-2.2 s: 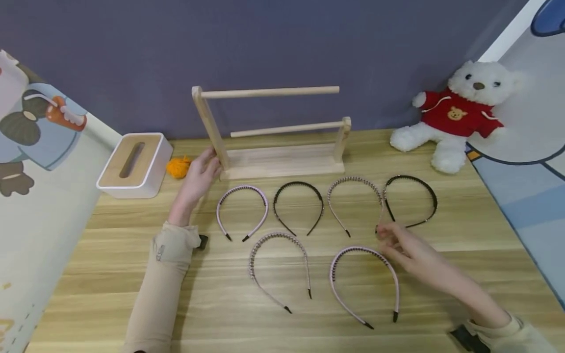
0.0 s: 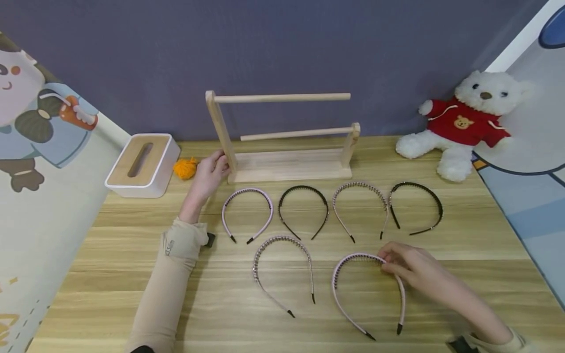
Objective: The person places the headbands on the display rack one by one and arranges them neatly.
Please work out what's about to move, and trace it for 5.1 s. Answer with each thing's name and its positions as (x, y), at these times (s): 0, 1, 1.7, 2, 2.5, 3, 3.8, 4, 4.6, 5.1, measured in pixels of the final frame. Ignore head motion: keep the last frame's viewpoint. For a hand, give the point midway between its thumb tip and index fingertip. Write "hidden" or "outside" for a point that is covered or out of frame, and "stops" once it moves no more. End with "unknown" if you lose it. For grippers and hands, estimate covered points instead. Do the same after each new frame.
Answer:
wide pink toothed headband: (368, 283) (375, 263) (374, 204) (374, 183) (374, 157) (374, 135) (375, 113) (372, 109) (357, 103) (337, 102)
right hand: (383, 267) (395, 253) (405, 207) (406, 191) (403, 164) (396, 143) (393, 120) (389, 115) (372, 107) (349, 104)

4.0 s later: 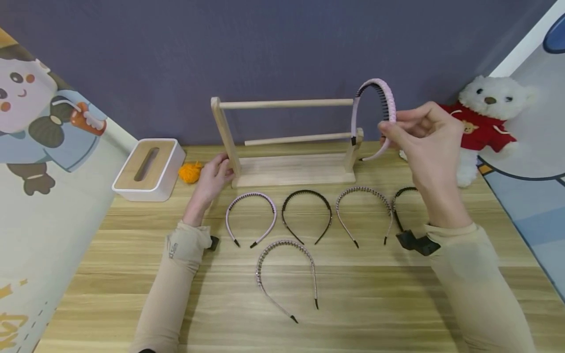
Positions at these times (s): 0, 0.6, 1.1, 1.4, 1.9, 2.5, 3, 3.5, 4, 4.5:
wide pink toothed headband: (373, 115) (358, 109) (337, 107) (322, 108) (300, 108) (281, 107) (264, 106) (249, 108) (237, 113) (232, 117)
right hand: (391, 120) (374, 112) (351, 110) (334, 110) (308, 112) (289, 111) (269, 109) (252, 112) (238, 119) (231, 123)

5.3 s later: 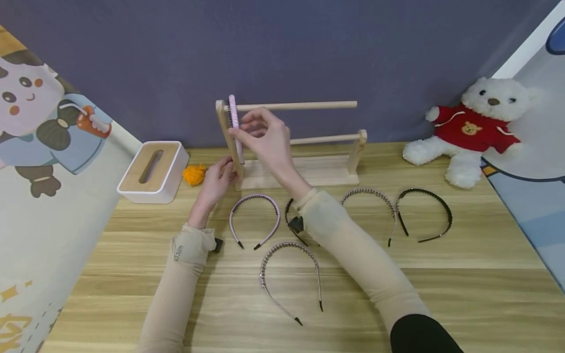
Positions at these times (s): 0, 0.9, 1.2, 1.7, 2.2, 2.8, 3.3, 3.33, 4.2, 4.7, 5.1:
thin mauve beaded headband: (290, 274) (290, 274) (290, 274) (290, 274) (290, 274) (288, 276) (289, 276) (289, 276) (290, 267) (291, 256) (293, 246)
right hand: (237, 124) (262, 182) (275, 215) (289, 236) (287, 246) (289, 248) (288, 249) (288, 249) (290, 239) (296, 230) (302, 218)

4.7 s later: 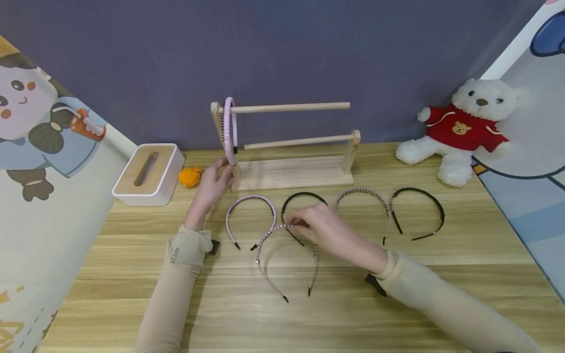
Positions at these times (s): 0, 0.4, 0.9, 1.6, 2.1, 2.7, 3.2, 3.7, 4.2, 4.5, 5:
thin mauve beaded headband: (287, 255) (289, 245) (307, 222) (331, 187) (352, 154) (378, 134) (384, 123) (376, 112) (364, 106) (357, 104) (339, 104)
right hand: (292, 229) (298, 218) (313, 195) (346, 162) (371, 128) (401, 102) (407, 93) (398, 78) (385, 75) (376, 72) (356, 73)

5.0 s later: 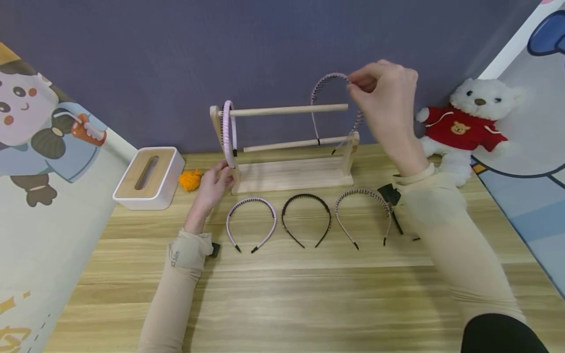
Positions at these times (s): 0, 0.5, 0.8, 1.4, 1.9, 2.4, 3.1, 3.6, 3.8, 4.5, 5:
thin mauve beaded headband: (336, 106) (318, 109) (309, 107) (291, 106) (272, 110) (265, 118) (257, 128) (264, 132) stops
right hand: (354, 75) (333, 79) (324, 79) (303, 79) (281, 86) (269, 96) (255, 106) (250, 108) (250, 107) (274, 101) (318, 108)

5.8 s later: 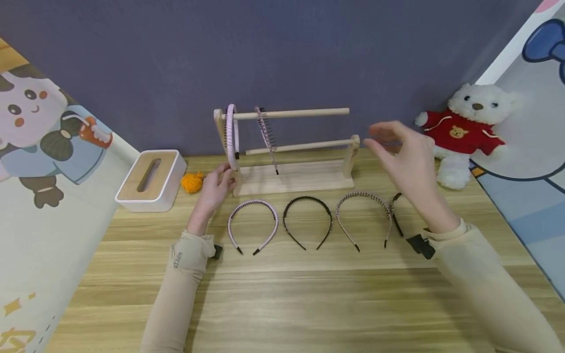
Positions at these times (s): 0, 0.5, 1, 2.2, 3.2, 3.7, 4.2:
black studded headband: (410, 215) (410, 215) (410, 215) (415, 212) (419, 214) (420, 212) (420, 208)
right hand: (372, 132) (413, 149) (432, 176) (447, 210) (450, 211) (454, 210) (456, 205)

